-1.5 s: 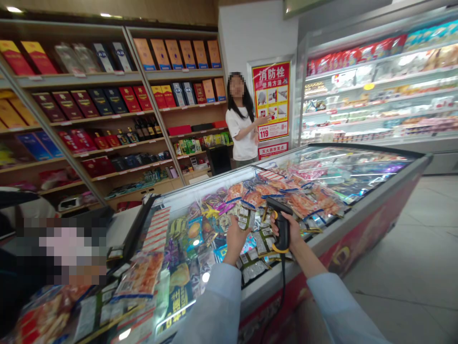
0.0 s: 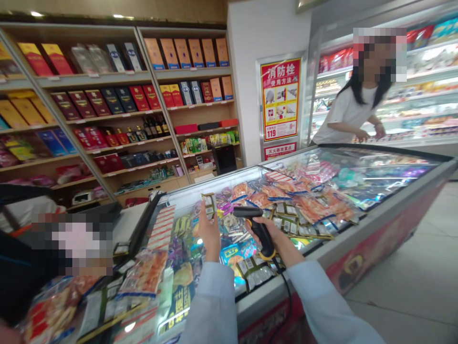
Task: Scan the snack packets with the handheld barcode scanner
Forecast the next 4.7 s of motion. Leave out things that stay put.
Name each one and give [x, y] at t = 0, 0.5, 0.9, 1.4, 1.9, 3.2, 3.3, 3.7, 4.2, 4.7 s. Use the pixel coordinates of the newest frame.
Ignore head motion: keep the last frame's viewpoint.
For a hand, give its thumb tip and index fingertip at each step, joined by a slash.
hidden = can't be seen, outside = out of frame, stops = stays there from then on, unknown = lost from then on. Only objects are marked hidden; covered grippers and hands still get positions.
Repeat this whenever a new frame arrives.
black and yellow barcode scanner: [260, 230] [270, 227] [235, 237] [188, 260] [191, 261] [295, 219] [300, 219] [303, 227] [286, 212] [276, 221]
small green snack packet: [209, 205] [203, 207] [114, 240] [98, 293] [114, 289] [116, 285] stops
small green snack packet: [252, 268] [252, 268] [252, 268] [252, 268] [252, 268] [252, 268] [252, 268] [260, 255] [224, 204] [214, 198]
left hand: [215, 213]/[203, 200] [211, 214]/[192, 204] [133, 247]/[86, 246] [107, 296]/[81, 294] [102, 306]/[74, 303] [233, 254]/[229, 242] [244, 265]/[237, 249] [249, 263]/[243, 253] [229, 211]/[223, 206] [217, 213]/[214, 209]
right hand: [254, 219]/[250, 228] [264, 214]/[255, 223] [231, 224]/[221, 231] [182, 246]/[178, 253] [186, 246]/[181, 255] [287, 209]/[285, 208] [292, 212]/[291, 212] [297, 215]/[294, 217] [280, 202]/[276, 206] [266, 214]/[265, 220]

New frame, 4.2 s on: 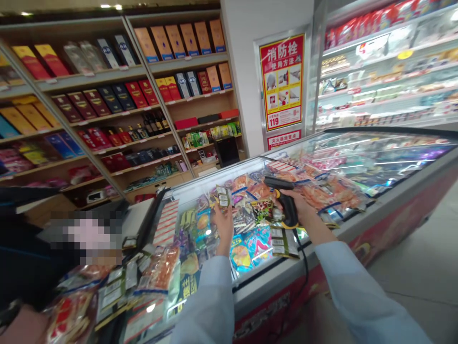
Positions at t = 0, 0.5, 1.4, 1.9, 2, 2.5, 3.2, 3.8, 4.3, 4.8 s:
black and yellow barcode scanner: [288, 203] [277, 213] [283, 212] [283, 204] [283, 202] [198, 225] [189, 248] [190, 250] [188, 252] [191, 250]
small green snack packet: [223, 198] [212, 193] [213, 195] [183, 205] [158, 212] [62, 292] [81, 307] [93, 307] [100, 292] [106, 289]
left hand: [230, 204]/[224, 200] [219, 207]/[215, 204] [219, 208]/[216, 205] [201, 212]/[199, 210] [183, 215]/[179, 214] [105, 279]/[92, 279] [100, 308]/[80, 311] [129, 286]/[118, 279] [129, 288]/[120, 279] [130, 286]/[125, 274]
right hand: [281, 193]/[277, 198] [267, 206]/[266, 212] [276, 205]/[272, 208] unknown

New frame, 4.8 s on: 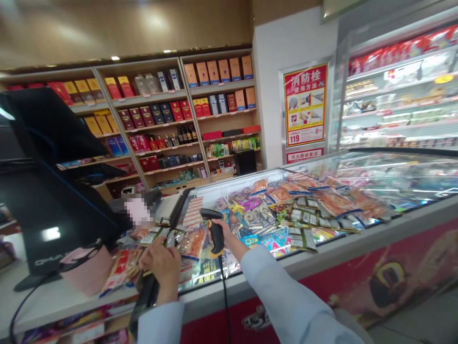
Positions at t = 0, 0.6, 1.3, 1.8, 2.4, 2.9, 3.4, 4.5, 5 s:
black and yellow barcode scanner: [216, 230] [215, 231] [295, 207] [325, 217] [288, 209] [284, 218] [284, 218] [227, 219] [226, 227]
small green snack packet: hidden hidden hidden [277, 214] [236, 195] [236, 197] [237, 198] [157, 228] [158, 232]
left hand: [169, 247]/[166, 238] [172, 245]/[168, 236] [256, 220]/[253, 203] [282, 225]/[274, 203] [242, 201]/[241, 195] [245, 203]/[229, 192] [245, 202]/[231, 192] [168, 228]/[150, 221] [161, 232]/[141, 230]
right hand: [212, 217]/[208, 226] [212, 217]/[209, 226] [293, 197]/[286, 201] [327, 208]/[317, 210] [288, 198]/[279, 201] [277, 206]/[275, 214] [278, 207]/[275, 215] [225, 206]/[221, 213] [224, 213]/[219, 221]

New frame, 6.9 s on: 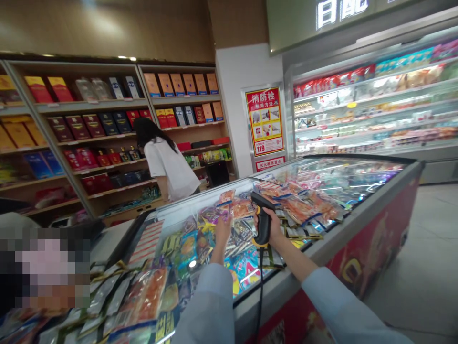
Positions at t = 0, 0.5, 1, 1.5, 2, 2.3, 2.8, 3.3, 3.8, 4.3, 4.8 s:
black and yellow barcode scanner: [263, 219] [264, 221] [265, 220] [263, 225] [264, 225] [263, 223] [250, 212] [197, 231] [198, 238] [197, 242] [199, 234]
blue-edged orange snack packet: [241, 208] [233, 207] [226, 205] [218, 204] [219, 201] [219, 201] [184, 196] [116, 241] [105, 263] [102, 266] [102, 266]
right hand: [264, 208]/[258, 212] [263, 209]/[260, 215] [265, 211]/[261, 215] [260, 214]/[258, 218] [262, 214]/[259, 218] [262, 213]/[258, 217] [250, 200]/[245, 205] [197, 219]/[192, 225] [196, 226]/[192, 232] [196, 229]/[192, 236] [199, 223]/[194, 229]

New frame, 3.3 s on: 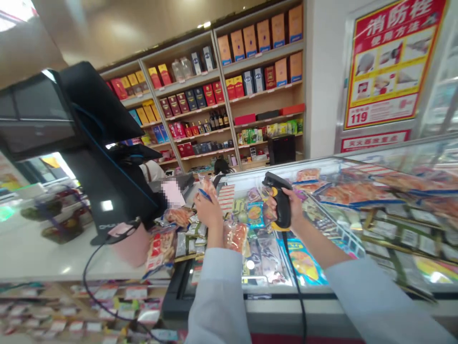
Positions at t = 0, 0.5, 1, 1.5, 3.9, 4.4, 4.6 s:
black and yellow barcode scanner: [281, 202] [280, 208] [278, 212] [283, 205] [297, 197] [288, 209] [288, 208]
blue-edged orange snack packet: [208, 190] [202, 203] stops
blue-edged orange snack packet: [308, 176] [308, 176] [308, 176] [308, 176] hidden [240, 191] [241, 192]
left hand: [211, 190]/[204, 191] [220, 197]/[207, 185] [230, 202]/[224, 188] [230, 204]/[225, 193] unknown
right hand: [282, 189]/[275, 194] [279, 196]/[273, 200] [277, 199]/[272, 205] [283, 193]/[277, 198] [291, 181]/[287, 189] [279, 195]/[276, 202] [278, 195]/[276, 202]

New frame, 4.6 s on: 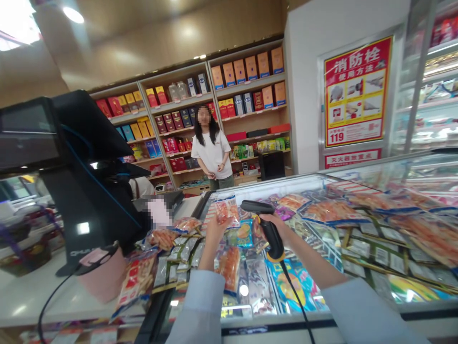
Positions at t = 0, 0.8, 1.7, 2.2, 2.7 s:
black and yellow barcode scanner: [269, 229] [270, 225] [248, 244] [284, 215] [360, 208]
blue-edged orange snack packet: [226, 212] [212, 208] [181, 230] [203, 222] [203, 222]
left hand: [231, 218]/[225, 216] [218, 214]/[213, 211] [192, 220]/[175, 217] [210, 195]/[196, 188] [291, 199]/[280, 194]
right hand: [260, 216]/[259, 223] [265, 211]/[259, 218] [246, 226]/[241, 234] [281, 197]/[273, 204] [355, 193]/[353, 200]

